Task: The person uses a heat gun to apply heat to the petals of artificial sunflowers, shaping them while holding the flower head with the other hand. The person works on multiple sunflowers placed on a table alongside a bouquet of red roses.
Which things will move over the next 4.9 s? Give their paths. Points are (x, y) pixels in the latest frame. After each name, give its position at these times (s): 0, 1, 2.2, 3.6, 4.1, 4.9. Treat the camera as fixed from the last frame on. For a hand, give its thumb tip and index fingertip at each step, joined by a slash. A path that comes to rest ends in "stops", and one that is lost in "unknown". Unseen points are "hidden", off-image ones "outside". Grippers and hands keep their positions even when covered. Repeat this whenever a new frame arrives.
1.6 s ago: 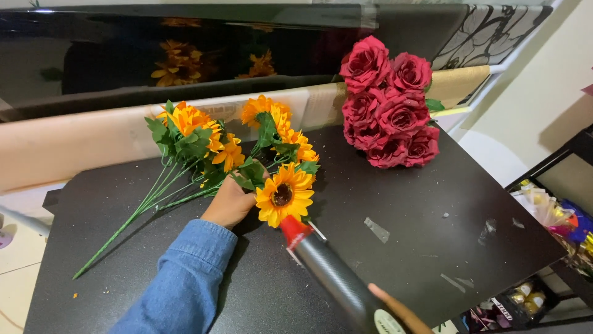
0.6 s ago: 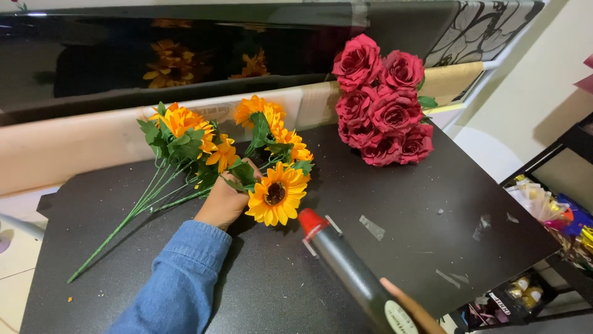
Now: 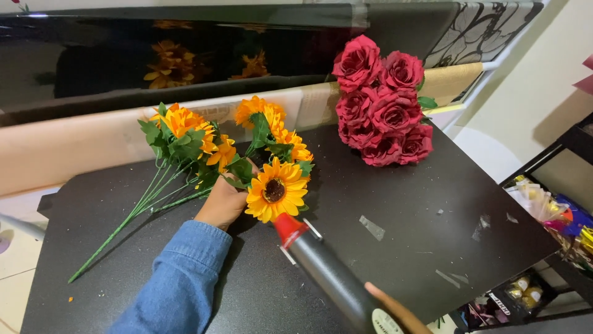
black heat gun with red nozzle: (334, 278) (332, 273) (335, 277) (343, 256) (325, 273) (328, 260)
left hand: (270, 186)/(273, 171) (269, 186)/(272, 169) (269, 186)/(270, 167) (269, 184)/(269, 163) stops
right hand: outside/(370, 285) (376, 315)/(364, 279) outside/(369, 284) (371, 332)/(374, 262) outside/(361, 277) (359, 324)/(362, 262)

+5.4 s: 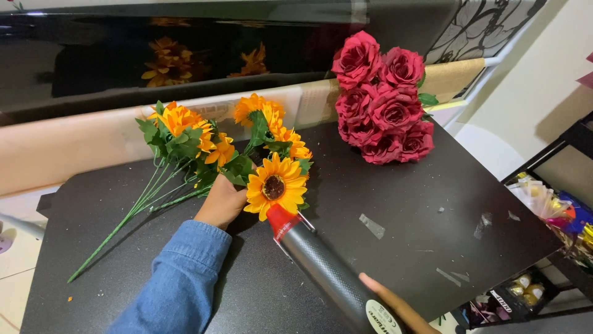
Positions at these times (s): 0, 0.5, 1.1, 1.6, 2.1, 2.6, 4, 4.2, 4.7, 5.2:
black heat gun with red nozzle: (328, 270) (352, 259) (314, 267) (351, 255) (333, 276) (341, 276) (337, 261) (340, 261) (332, 262) (324, 264)
single artificial sunflower: (273, 187) (273, 188) (272, 187) (274, 188) (272, 188) (272, 188) (257, 165) (253, 162) (259, 165) (263, 165)
left hand: (265, 182)/(264, 158) (265, 182)/(263, 157) (263, 181)/(261, 156) (264, 181)/(262, 155) (264, 180)/(261, 153) (263, 180)/(260, 152) (256, 182)/(256, 172) (246, 190)/(241, 193) (249, 181)/(248, 179) (257, 179)/(259, 166)
right hand: outside/(363, 277) (378, 315)/(381, 262) outside/(351, 269) (379, 315)/(381, 261) outside/(371, 281) outside/(377, 282) outside/(371, 265) (362, 333)/(372, 264) outside/(368, 269) (365, 324)/(360, 273)

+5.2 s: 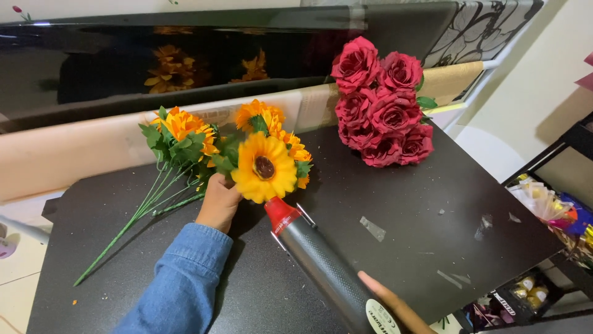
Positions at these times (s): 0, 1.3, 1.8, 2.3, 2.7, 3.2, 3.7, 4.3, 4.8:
black heat gun with red nozzle: (325, 266) (339, 262) (345, 260) (346, 260) (319, 268) (339, 254) (328, 249) (350, 246) (328, 255)
left hand: (259, 182)/(260, 169) (253, 182)/(247, 191) (255, 182)/(237, 191) (253, 181)/(236, 198) (254, 180)/(240, 193) (253, 175)/(257, 165) stops
right hand: (366, 325)/(361, 274) (370, 316)/(370, 273) (370, 304)/(377, 264) (372, 306)/(376, 265) (366, 325)/(357, 272) (365, 318)/(373, 258) (366, 304)/(365, 254) (376, 303)/(381, 251) (367, 294)/(365, 257)

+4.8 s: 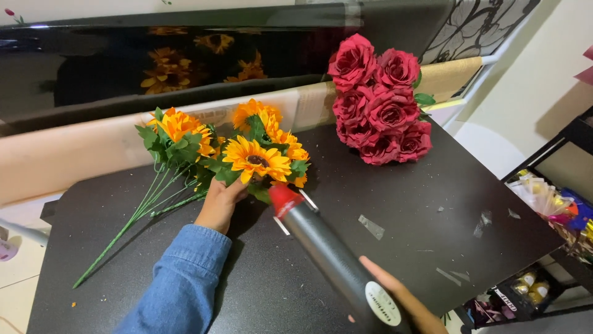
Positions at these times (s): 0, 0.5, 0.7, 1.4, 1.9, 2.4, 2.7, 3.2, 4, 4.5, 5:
black heat gun with red nozzle: (327, 254) (321, 253) (320, 257) (319, 257) (332, 256) (316, 252) (331, 249) (355, 255) (334, 273) (332, 273) (324, 274)
single artificial sunflower: (258, 161) (257, 162) (258, 163) (258, 164) (260, 164) (266, 166) (263, 166) (264, 170) (263, 172) (259, 174) (258, 170)
left hand: (251, 174)/(256, 167) (251, 174)/(255, 168) (251, 177)/(254, 168) (251, 177)/(252, 169) (253, 173)/(256, 167) (255, 178)/(254, 166) (252, 180)/(240, 173) (248, 188)/(232, 189) (250, 179)/(235, 183) (250, 177)/(235, 181) (246, 190)/(232, 194)
right hand: (367, 293)/(365, 257) (360, 301)/(354, 269) (359, 333)/(360, 261) (363, 318)/(358, 262) (361, 283)/(364, 261) (349, 287)/(353, 252) (352, 313)/(363, 254) (382, 260)/(370, 289) (376, 332)/(370, 277) outside/(364, 278) (358, 322)/(360, 275)

